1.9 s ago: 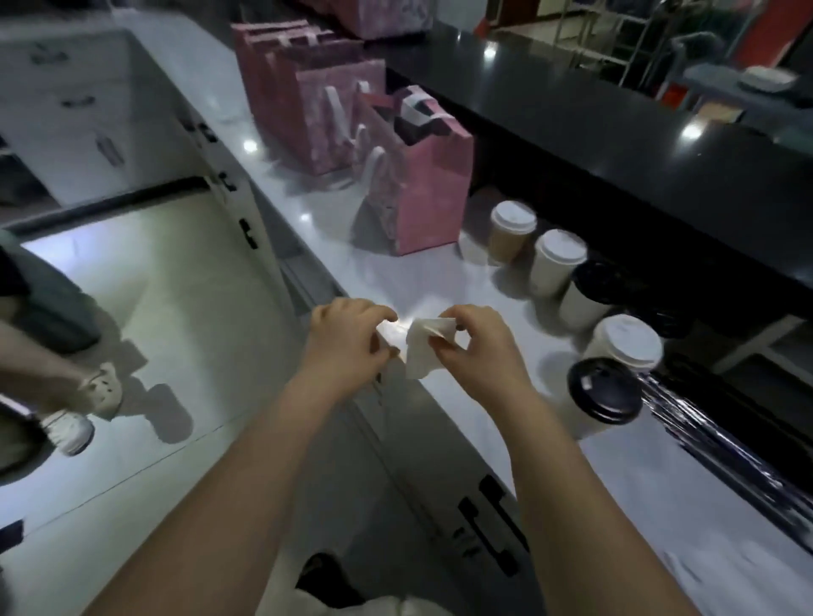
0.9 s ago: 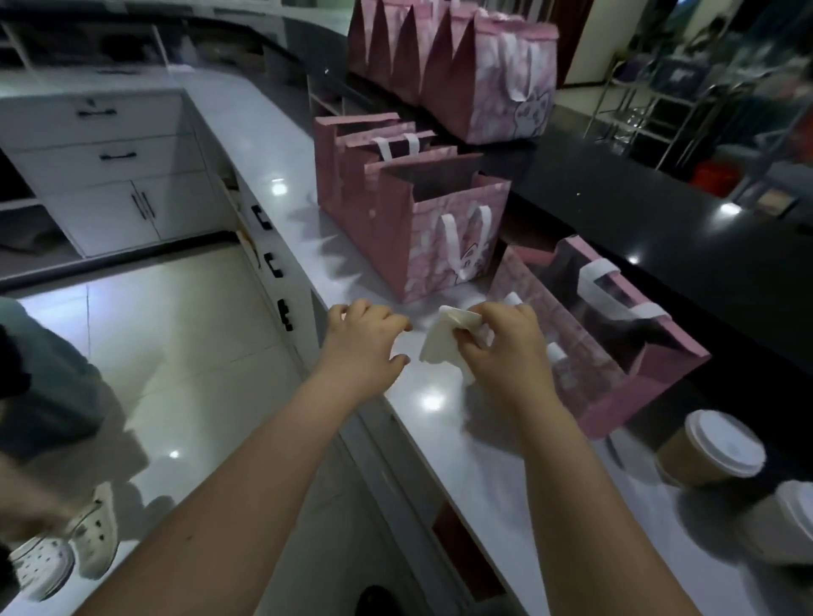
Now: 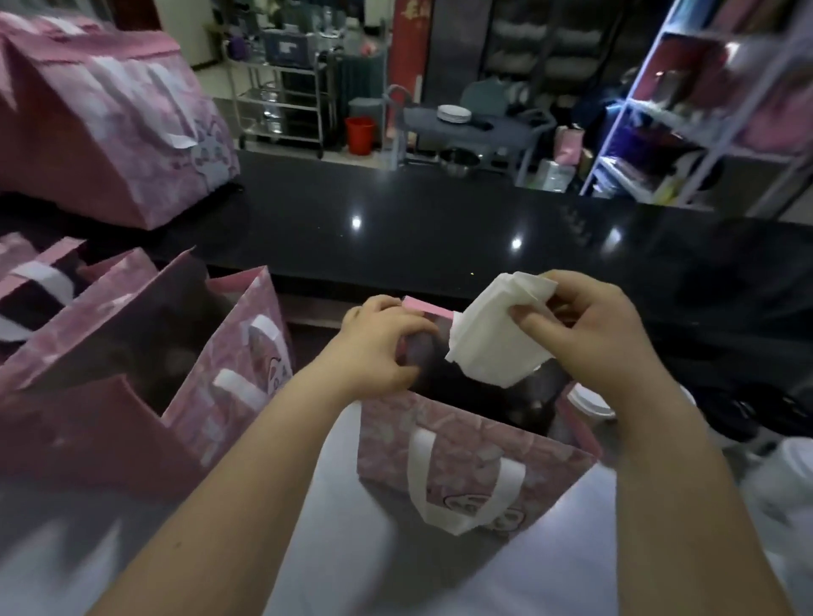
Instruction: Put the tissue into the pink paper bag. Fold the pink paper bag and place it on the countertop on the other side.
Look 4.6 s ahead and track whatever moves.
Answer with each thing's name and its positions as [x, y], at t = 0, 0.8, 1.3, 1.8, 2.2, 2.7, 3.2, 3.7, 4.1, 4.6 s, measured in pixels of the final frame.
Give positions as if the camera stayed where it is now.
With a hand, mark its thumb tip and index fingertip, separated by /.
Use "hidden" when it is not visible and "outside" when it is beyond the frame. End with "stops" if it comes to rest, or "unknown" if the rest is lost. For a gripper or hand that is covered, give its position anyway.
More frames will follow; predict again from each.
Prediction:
white tissue: [498, 330] [498, 377] [506, 423] hidden hidden hidden hidden hidden hidden hidden
pink cat-print bag: [470, 432] [463, 434] [463, 434] [462, 440] [460, 446] stops
left hand: [414, 370]/[439, 331] [444, 398]/[459, 299] [395, 392]/[389, 342] [395, 409]/[401, 394] [390, 413]/[400, 401] [407, 397]/[410, 383] [400, 389]/[375, 380] [405, 396]/[393, 386] [431, 380]/[442, 374] [398, 380]/[405, 372]
right hand: [513, 312]/[508, 298] [513, 375]/[503, 362] [608, 431]/[601, 420] [563, 436]/[560, 427] [559, 434]/[556, 429] [554, 414]/[551, 383] [552, 409]/[572, 399] [548, 420]/[556, 406] [524, 399]/[519, 394] [559, 397]/[545, 388]

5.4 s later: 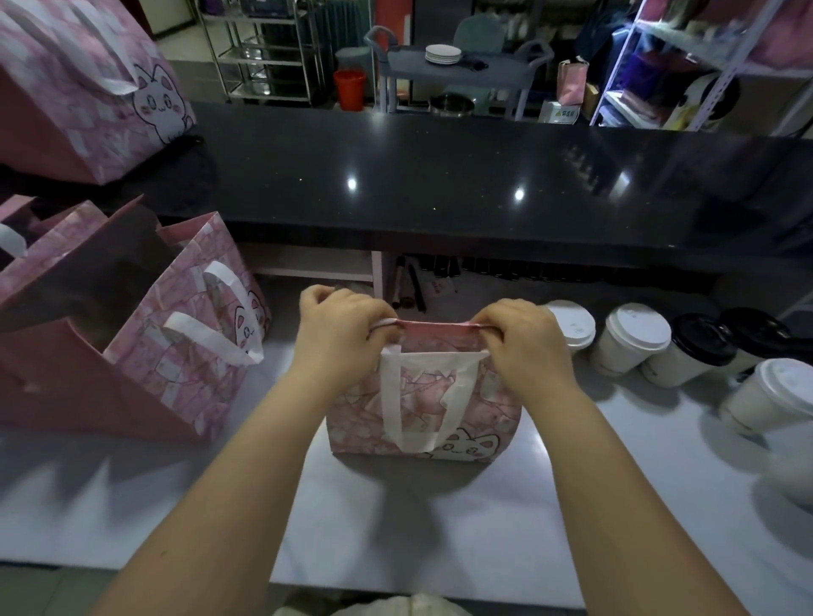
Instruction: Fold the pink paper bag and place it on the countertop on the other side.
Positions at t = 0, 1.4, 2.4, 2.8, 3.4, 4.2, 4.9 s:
pink cat-print bag: [426, 391] [420, 371] outside hidden hidden hidden hidden
left hand: [396, 322]/[391, 324] [362, 431]/[349, 397] outside unknown
right hand: [482, 325]/[475, 325] [463, 434]/[491, 373] [143, 245]/[153, 155] outside unknown

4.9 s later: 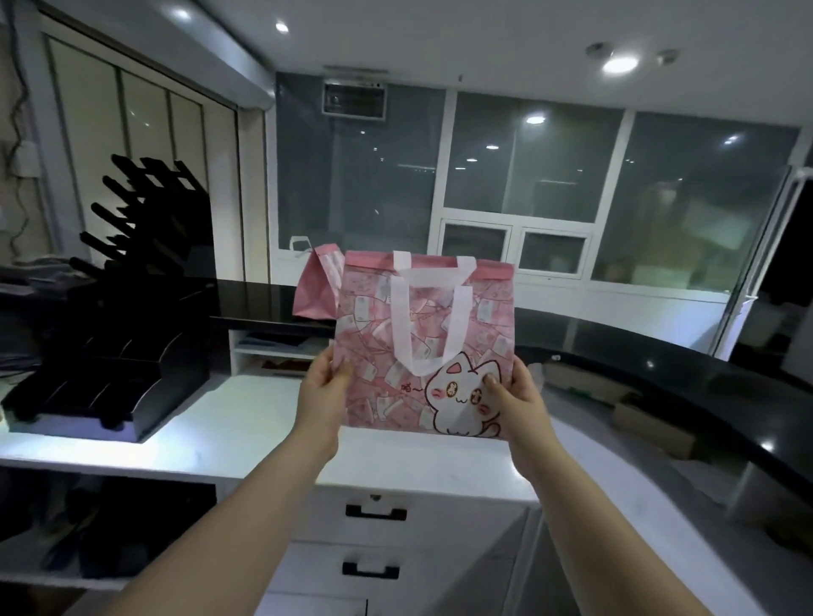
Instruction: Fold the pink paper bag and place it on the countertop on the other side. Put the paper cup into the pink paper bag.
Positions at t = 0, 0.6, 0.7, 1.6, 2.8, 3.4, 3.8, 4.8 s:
pink cat-print bag: [424, 345] [414, 273] [410, 276] [383, 281] [359, 281] [363, 284] hidden hidden
left hand: [349, 360]/[351, 342] [370, 287]/[372, 277] [370, 292]/[368, 283] [363, 291]/[356, 281] [339, 309]/[338, 303] [479, 325]/[484, 313] [677, 394]/[696, 377] unknown
right hand: [485, 378]/[487, 352] [447, 292]/[450, 284] [442, 292]/[444, 284] [382, 293]/[410, 287] [374, 310]/[376, 301] [494, 331]/[495, 322] [700, 423]/[716, 408] unknown

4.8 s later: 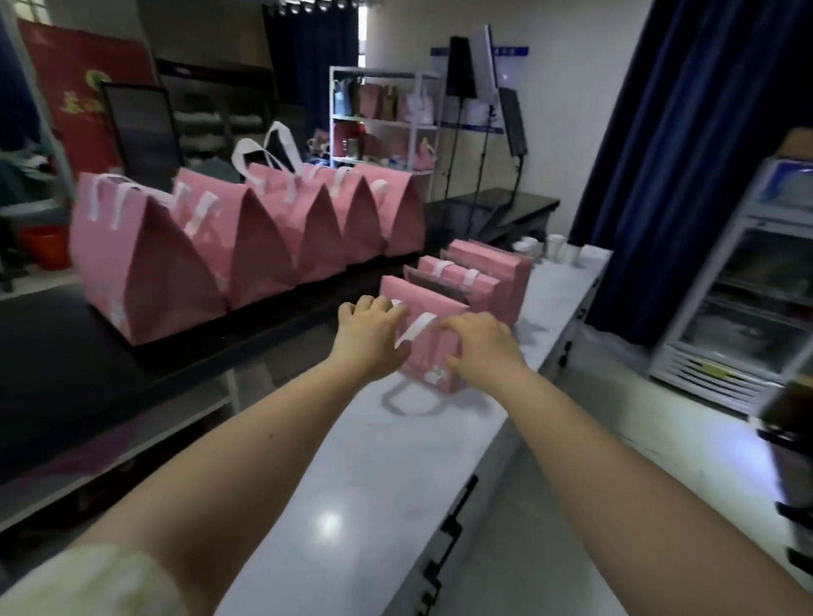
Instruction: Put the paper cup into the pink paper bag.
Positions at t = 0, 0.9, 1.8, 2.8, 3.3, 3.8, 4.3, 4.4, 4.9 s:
pink cat-print bag: [498, 273] [498, 273] [498, 273] [489, 285] [506, 273] [546, 266] [532, 268] stops
left hand: [409, 344]/[404, 315] [558, 274]/[553, 260] [521, 231]/[513, 227] [525, 253]/[523, 260] [537, 252]/[536, 254] [567, 249]/[567, 248] [602, 235]/[594, 231] [610, 239]/[601, 234] [623, 259]/[613, 256]
right hand: [444, 350]/[438, 322] [581, 280]/[577, 267] [545, 234]/[538, 226] [497, 257]/[485, 247] [530, 243]/[530, 244] [581, 240]/[578, 243] [608, 239]/[602, 234] [615, 241]/[609, 236] [631, 258]/[624, 252]

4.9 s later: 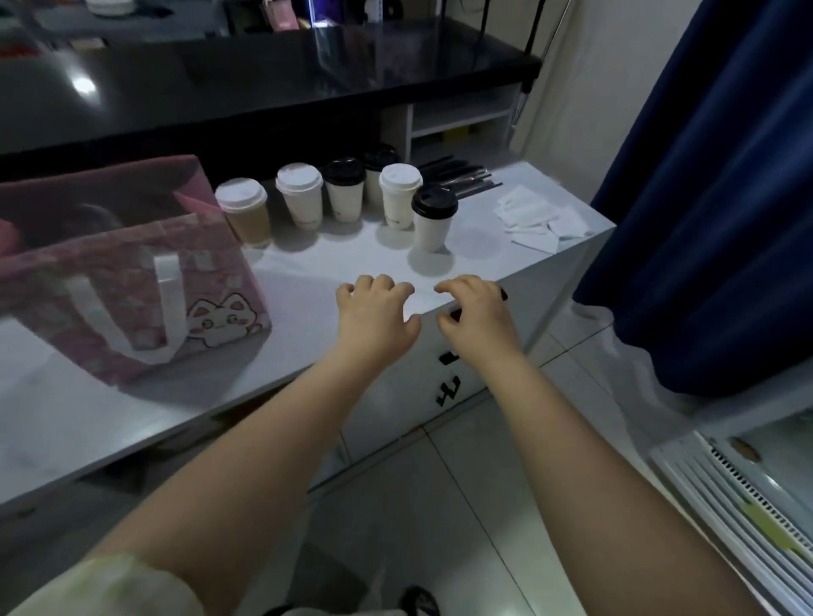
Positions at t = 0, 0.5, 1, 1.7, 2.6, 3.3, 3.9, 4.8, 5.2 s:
pink cat-print bag: [133, 273] [133, 273] [133, 273] [133, 273] [162, 289] [180, 287] [193, 282] [168, 279] [168, 279]
white paper cup with black lid: [433, 218] [433, 218] [427, 212] [377, 272] [76, 152] [177, 270] hidden hidden hidden
left hand: [414, 311]/[407, 287] [411, 264]/[394, 246] [388, 219]/[381, 202] [343, 286]/[330, 272] [16, 213]/[22, 203] [59, 323]/outside [82, 296]/outside [105, 174]/[106, 153] [314, 153]/[321, 136]
right hand: [444, 314]/[437, 287] [425, 264]/[422, 238] [418, 215]/[424, 180] [386, 286]/[357, 238] [38, 155]/[5, 69] [134, 265]/[116, 217] [130, 328]/[95, 265] [143, 190]/[139, 167] [347, 172]/[340, 145]

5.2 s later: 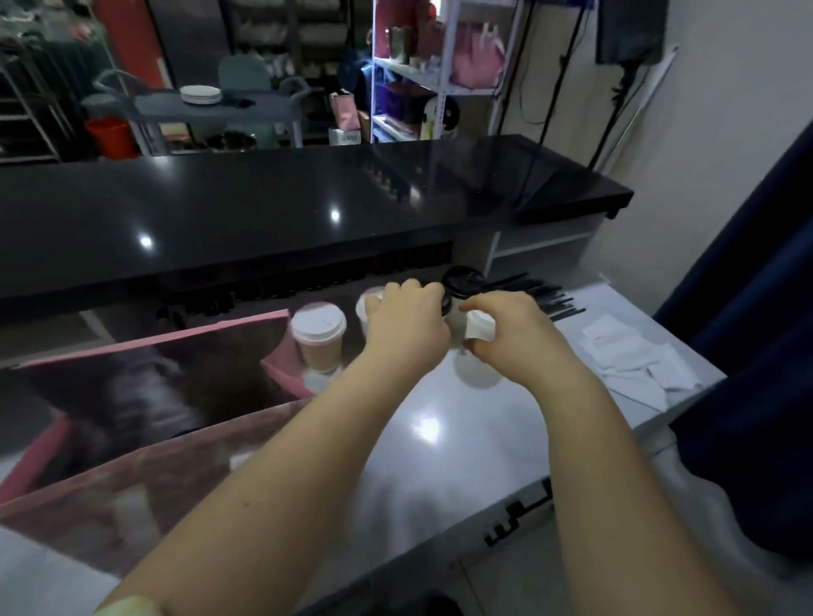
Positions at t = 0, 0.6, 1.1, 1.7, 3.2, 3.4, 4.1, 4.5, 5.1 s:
pink cat-print bag: [146, 445] [146, 445] [146, 445] [146, 445] [191, 447] [198, 445] [223, 446] [230, 451] [195, 418]
white paper cup with white lid: [478, 329] [483, 320] [458, 296] [330, 260] [277, 426] [269, 425] [275, 442] [288, 421] [288, 421]
left hand: [430, 314]/[435, 290] [472, 337]/[465, 316] [422, 282]/[423, 253] [238, 315]/[226, 271] [222, 485]/[187, 342] [227, 488]/[193, 346] [240, 500]/[200, 355] [240, 433]/[204, 320] [433, 327]/[433, 306]
right hand: [468, 340]/[460, 306] [477, 327]/[496, 292] [459, 312]/[459, 260] [324, 278]/[320, 202] [292, 447]/[262, 372] [281, 450]/[250, 375] [271, 467]/[259, 391] [253, 420]/[246, 353] [475, 348]/[467, 321]

